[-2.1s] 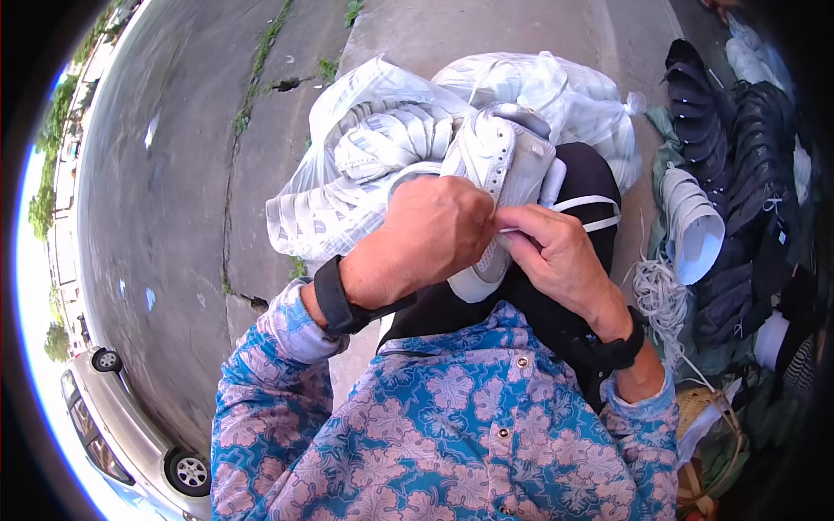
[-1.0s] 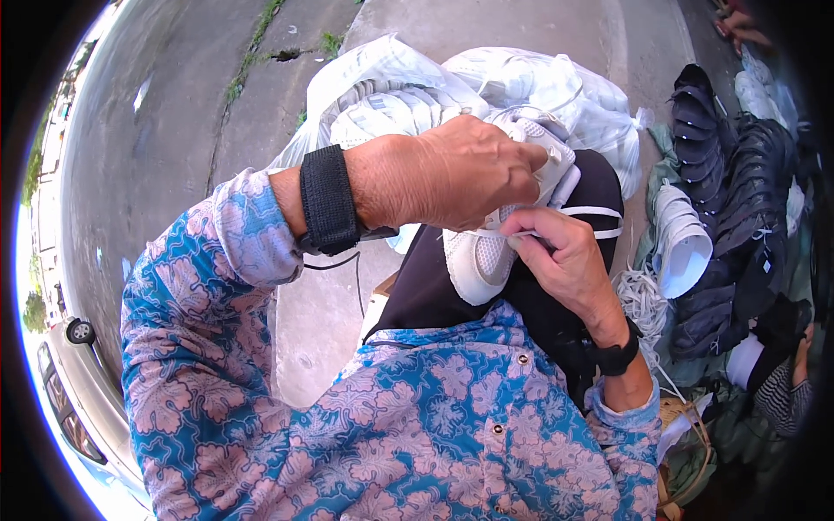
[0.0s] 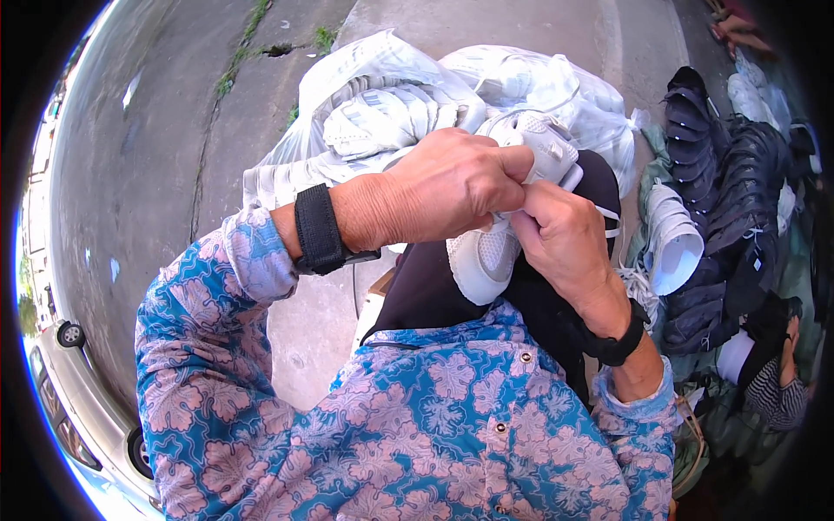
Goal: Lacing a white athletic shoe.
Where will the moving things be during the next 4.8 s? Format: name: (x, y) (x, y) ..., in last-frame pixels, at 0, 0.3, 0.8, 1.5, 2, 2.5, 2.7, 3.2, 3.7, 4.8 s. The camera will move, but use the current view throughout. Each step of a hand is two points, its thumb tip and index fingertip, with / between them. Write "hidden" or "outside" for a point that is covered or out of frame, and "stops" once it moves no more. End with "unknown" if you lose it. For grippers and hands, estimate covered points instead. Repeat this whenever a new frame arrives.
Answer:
white athletic shoe: (508, 208) (509, 209) (511, 204) (505, 201) (509, 206) (516, 199) (513, 199) (506, 196) (504, 156) (523, 196)
white shoelace: (511, 215) (501, 219) (496, 211) (487, 210) (504, 226) (481, 217) (481, 216) (465, 209) (558, 188) (510, 218)
left hand: (482, 223)/(494, 206) (480, 225)/(492, 206) (474, 224)/(486, 201) (470, 212)/(475, 186) (471, 225)/(476, 202) (465, 221)/(474, 206) (466, 219)/(474, 203) (454, 214)/(458, 174) (462, 205)/(452, 197) (324, 123)/(359, 126)
right hand: (518, 208)/(524, 207) (511, 205)/(515, 204) (507, 208)/(507, 202) (501, 208)/(495, 206) (551, 177)/(549, 169) (499, 209)/(505, 208) (506, 212)/(512, 208) (491, 188)/(499, 182) (472, 188)/(481, 185) (642, 219)/(648, 223)

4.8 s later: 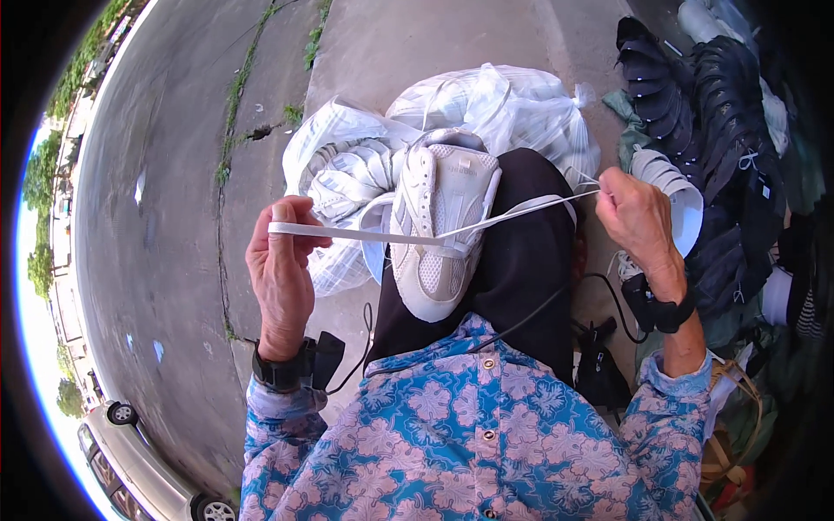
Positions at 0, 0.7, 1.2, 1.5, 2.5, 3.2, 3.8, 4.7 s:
white shoelace: (440, 240) (435, 239) (442, 235) (534, 205) (495, 207) (528, 146) hidden hidden
left hand: (270, 210)/(303, 201) (280, 207)/(325, 201) (344, 215)/(367, 212) (381, 251)/(387, 226) (471, 223)/(477, 198) (412, 66)/(416, 105) unknown
right hand: (600, 194)/(607, 195) (489, 217)/(499, 217) (581, 183)/(589, 184) (687, 177)/(689, 178) (514, 203)/(524, 202) (595, 142)/(582, 138) unknown

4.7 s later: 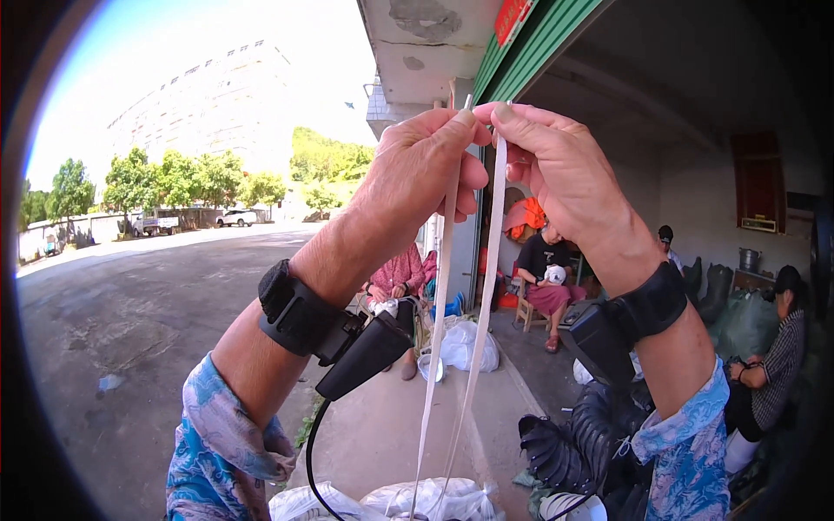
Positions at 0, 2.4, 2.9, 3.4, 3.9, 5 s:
white shoelace: (456, 378) outside outside outside stops
left hand: (472, 113)/(484, 142) (291, 390)/(308, 397) (230, 411)/(236, 418) outside outside outside

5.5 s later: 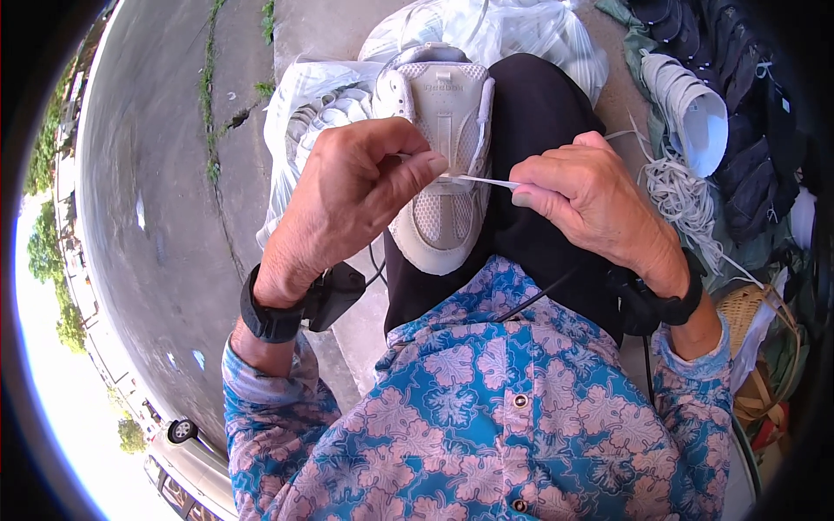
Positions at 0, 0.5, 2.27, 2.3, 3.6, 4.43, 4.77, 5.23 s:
white athletic shoe: (440, 159) (437, 158) (438, 157) (438, 157) (417, 163) (443, 153) (428, 158) (439, 158)
white shoelace: (467, 180) (449, 170) (457, 176) (451, 176) (354, 173) (258, 291) (365, 186) (441, 176)
left hand: (435, 160)/(423, 156) (391, 129)/(387, 156) (183, 157)/(190, 175) (203, 154)/(210, 175) (163, 210)/(167, 211) (106, 381)/(106, 368) (208, 187)/(237, 195) (405, 169)/(394, 180)
right hand: (519, 197)/(531, 192) (533, 164)/(543, 166) (585, 134)/(553, 121) (576, 136)/(545, 120) (481, 182)/(500, 183) (509, 170)/(523, 171) (491, 171)/(511, 174) (492, 175)/(510, 177)

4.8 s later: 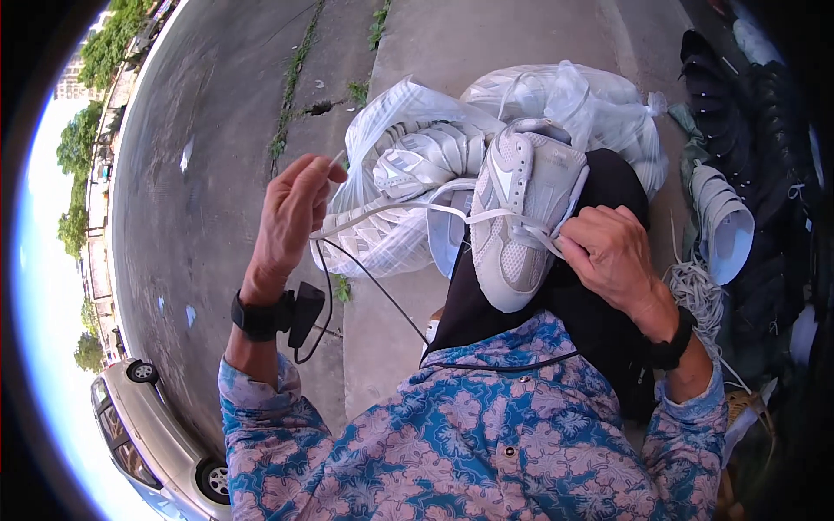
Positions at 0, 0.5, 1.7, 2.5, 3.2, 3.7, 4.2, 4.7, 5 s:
white athletic shoe: (524, 212) (533, 215) (520, 229) (523, 216) (512, 217) (517, 210) (520, 224) (530, 217) (530, 217)
white shoelace: (469, 218) (527, 230) (522, 233) (535, 232) (475, 207) (471, 198) (474, 213) (506, 204) (527, 218)
left hand: (321, 159)/(342, 180) (503, 215)/(487, 221) (501, 227)/(498, 237) (483, 219)/(487, 224) (239, 133)/(258, 117) (244, 129)/(260, 102) (240, 146)/(259, 117) (220, 130)/(250, 94) (288, 139)/(327, 109)
right hand: (566, 238)/(580, 245) (565, 242)/(579, 247) (520, 225)/(520, 227) (603, 193)/(608, 190) (532, 205)/(530, 188) (522, 188)/(520, 176) (540, 182)/(538, 179) (562, 158)/(562, 162) (679, 176)/(679, 174)

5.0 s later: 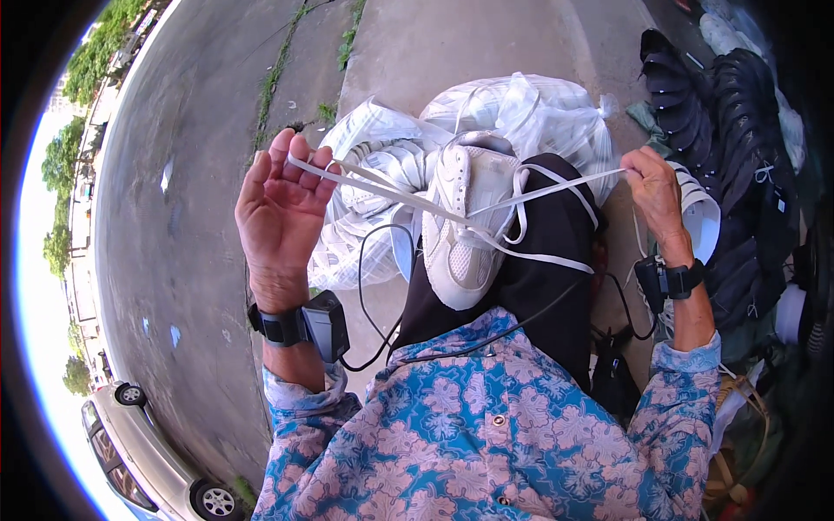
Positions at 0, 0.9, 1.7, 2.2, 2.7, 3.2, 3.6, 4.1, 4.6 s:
white shoelace: (467, 219) (474, 213) (478, 218) (495, 224) (484, 227) (483, 226) (513, 190) (517, 185) (525, 188)
left hand: (258, 160)/(290, 133) (379, 164)/(414, 152) (419, 185)/(434, 180) (458, 222)/(467, 213) (464, 219)/(469, 211) (462, 225)/(465, 213) (499, 217)/(502, 219) (492, 226)/(497, 232) (485, 235)/(488, 230)
right hand: (625, 169)/(625, 167) (653, 177)/(657, 178) (549, 193)/(552, 190) (597, 182)/(601, 178) (502, 242)/(509, 232) (505, 231)/(508, 222) (515, 236)/(519, 230) (509, 229)/(510, 209) (517, 234)/(518, 206)

